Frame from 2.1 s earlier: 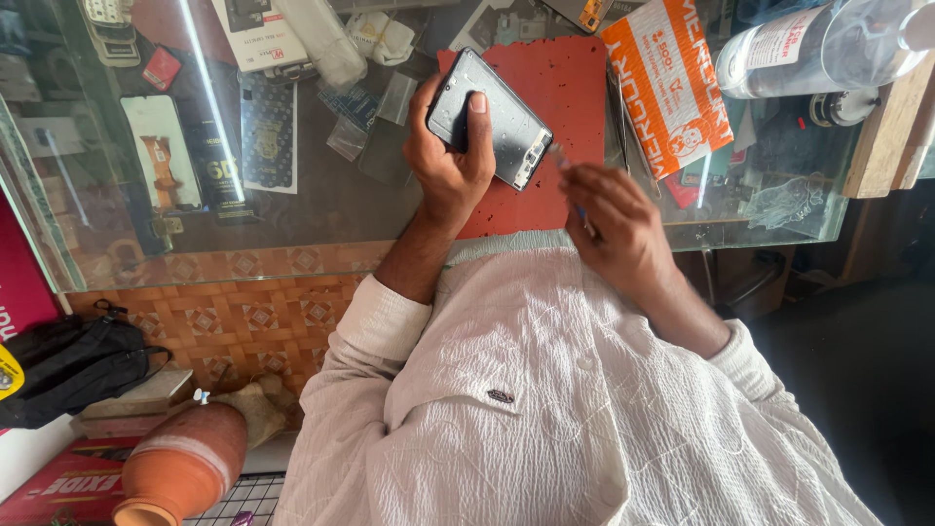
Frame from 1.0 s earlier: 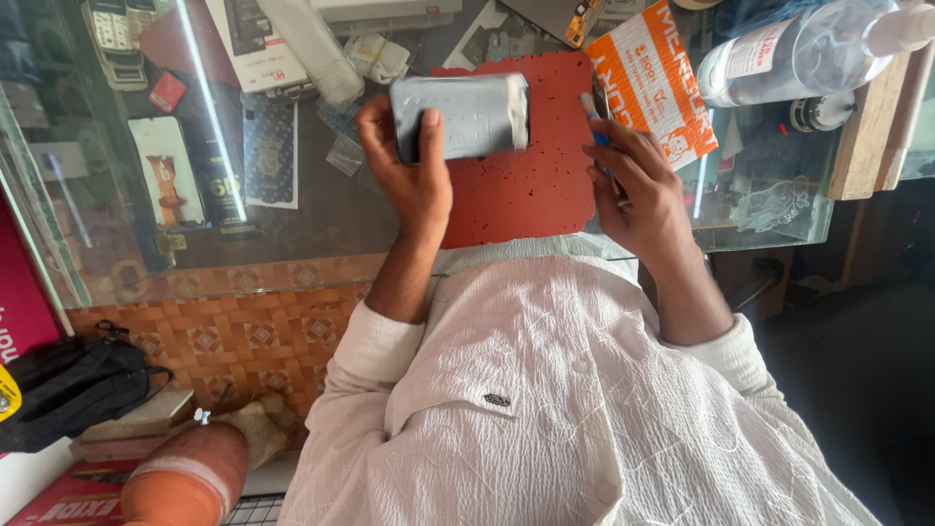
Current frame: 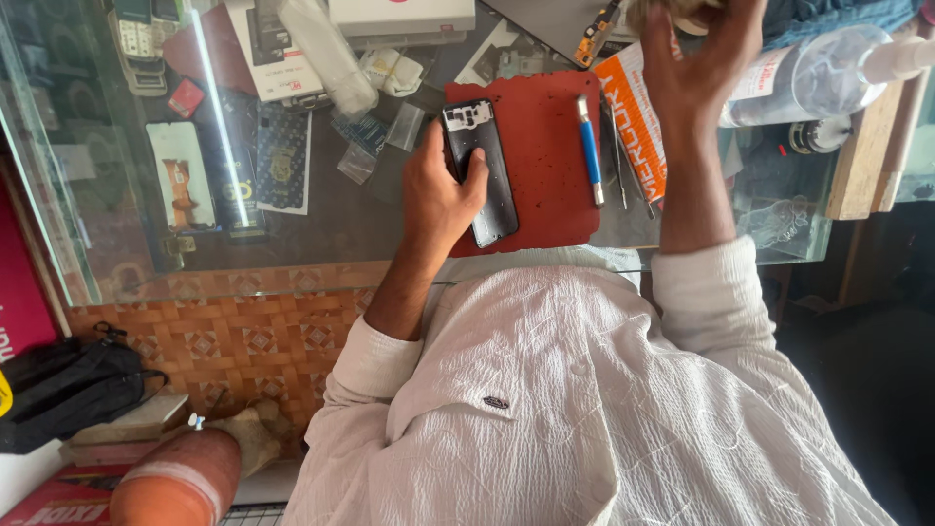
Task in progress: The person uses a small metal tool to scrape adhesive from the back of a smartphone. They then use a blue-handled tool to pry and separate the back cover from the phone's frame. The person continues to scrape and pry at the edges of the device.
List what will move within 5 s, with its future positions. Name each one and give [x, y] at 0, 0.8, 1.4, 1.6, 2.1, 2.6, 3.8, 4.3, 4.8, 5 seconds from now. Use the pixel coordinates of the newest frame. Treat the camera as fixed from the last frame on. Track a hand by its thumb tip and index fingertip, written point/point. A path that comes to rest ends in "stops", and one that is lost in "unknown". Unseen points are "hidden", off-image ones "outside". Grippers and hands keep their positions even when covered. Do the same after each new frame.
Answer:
black smartphone frame: [481, 172] [487, 169] [488, 170] [484, 167] [476, 153] [475, 153] [478, 169] stops
grimy needle-tip squeeze bottle: [687, 15] [556, 157] [563, 184] [582, 247] [589, 254] [595, 249] [687, 25] hidden hidden hidden
metal tweezers: [617, 161] [617, 161] [617, 161] [617, 161] [617, 161] [617, 161] [617, 161] [615, 133] [497, 95] [494, 95]
left hand: [480, 150]/[466, 129] [480, 149]/[454, 91] [483, 149]/[452, 92] [479, 147]/[455, 96] [470, 142]/[435, 90] [468, 141]/[431, 91] [475, 165]/[447, 90] stops
right hand: [660, 17]/outside [545, 175]/[562, 128] [553, 200]/[567, 158] [576, 266]/[583, 221] [582, 271]/[586, 228] [584, 267]/[589, 225] [666, 17]/[704, 1] [617, 128]/[628, 126] [517, 112]/[504, 94] [511, 117]/[497, 90]

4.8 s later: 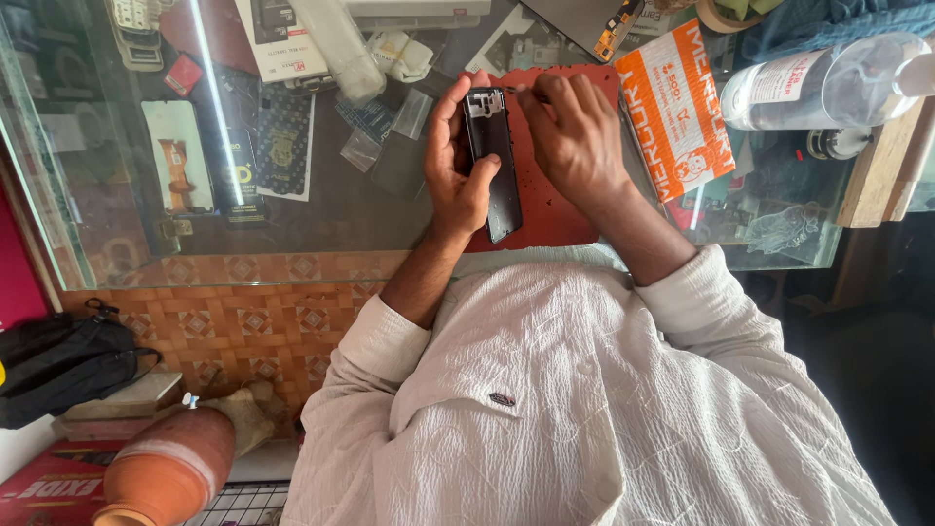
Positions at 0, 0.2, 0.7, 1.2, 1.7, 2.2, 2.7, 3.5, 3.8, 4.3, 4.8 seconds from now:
metal tweezers: [519, 91] [516, 90] [513, 87] [513, 85] [523, 74] [522, 90] [523, 89] [521, 117] [523, 150] [539, 219] [579, 175]
right hand: [535, 107]/[523, 88] [528, 111]/[516, 83] [500, 94]/[497, 75] [525, 89]/[531, 80] [539, 85]/[536, 61] [532, 105]/[528, 90] [528, 105]/[522, 87] [529, 117]/[526, 119] [530, 153]/[524, 146] [546, 225]/[540, 221] [592, 190]/[574, 163]

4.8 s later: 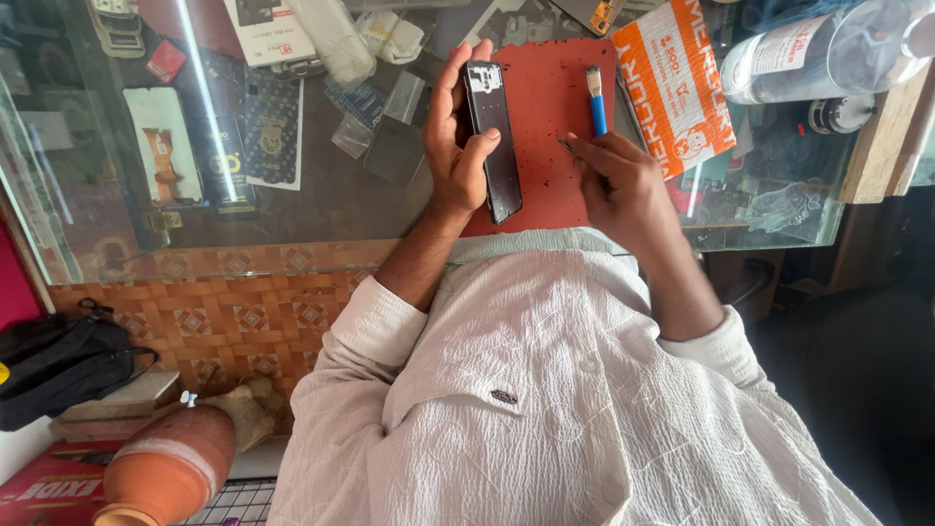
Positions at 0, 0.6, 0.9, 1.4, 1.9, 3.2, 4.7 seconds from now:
metal tweezers: [576, 152] [575, 160] [594, 165] [575, 208] [565, 208] [552, 181] [529, 104]
left hand: [489, 136]/[462, 47] [489, 128]/[468, 43] [489, 120]/[464, 44] [492, 124]/[466, 38] [489, 119]/[468, 35] stops
right hand: [589, 168]/[570, 139] [587, 190]/[558, 142] [599, 173]/[598, 154] [581, 215]/[580, 201] [574, 216]/[567, 200] [559, 208]/[551, 179] [541, 130]/[534, 102]

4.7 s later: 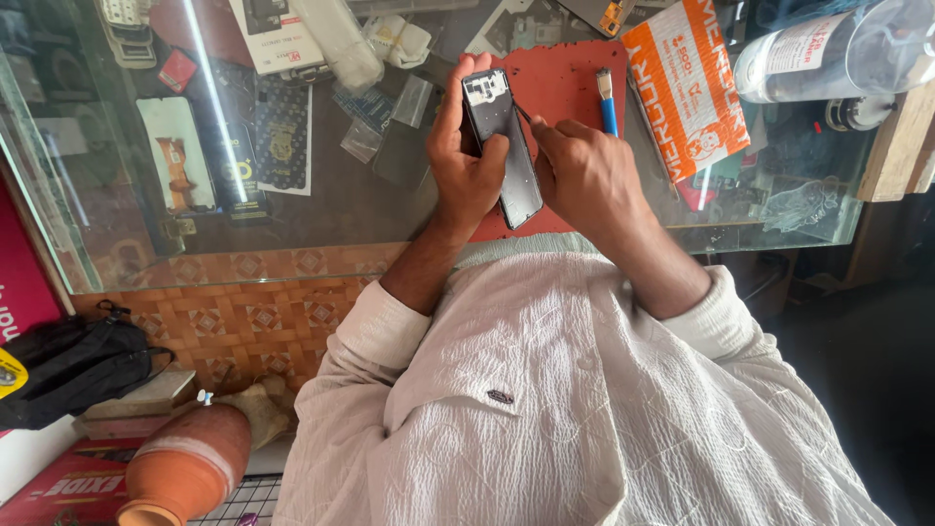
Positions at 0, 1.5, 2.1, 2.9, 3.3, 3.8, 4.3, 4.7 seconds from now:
metal tweezers: [529, 120] [559, 211] [552, 187] [533, 126] [521, 96] stops
right hand: [541, 146]/[533, 118] [576, 244]/[567, 214] [562, 212]/[554, 183] [545, 159]/[537, 128] [529, 131]/[521, 93] stops

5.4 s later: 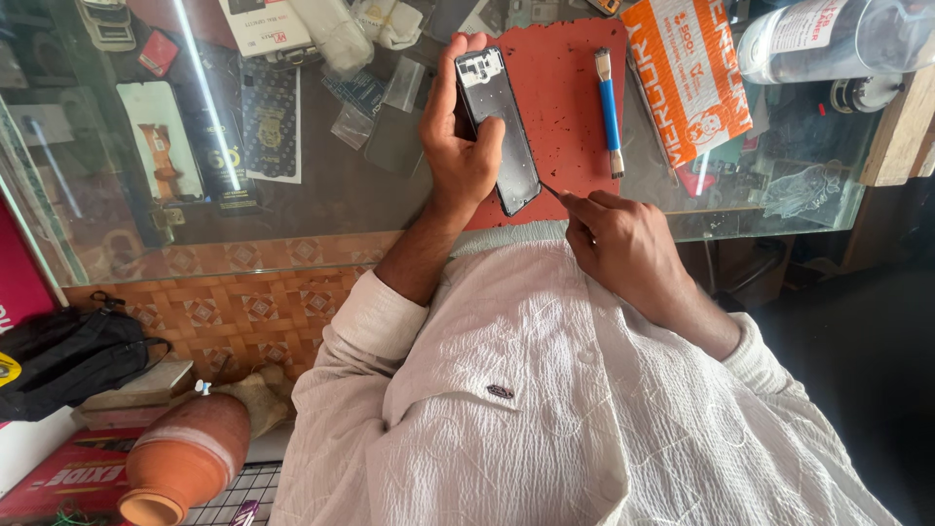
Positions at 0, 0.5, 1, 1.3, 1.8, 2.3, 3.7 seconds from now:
metal tweezers: [557, 194] [519, 70] [500, 77] [520, 69] [559, 191] [519, 70] [523, 68]
right hand: [576, 220]/[562, 195] [534, 107]/[522, 70] [518, 116]/[506, 76] [538, 106]/[527, 69] [578, 218]/[565, 193] [533, 107]/[522, 67] [536, 109]/[528, 69]

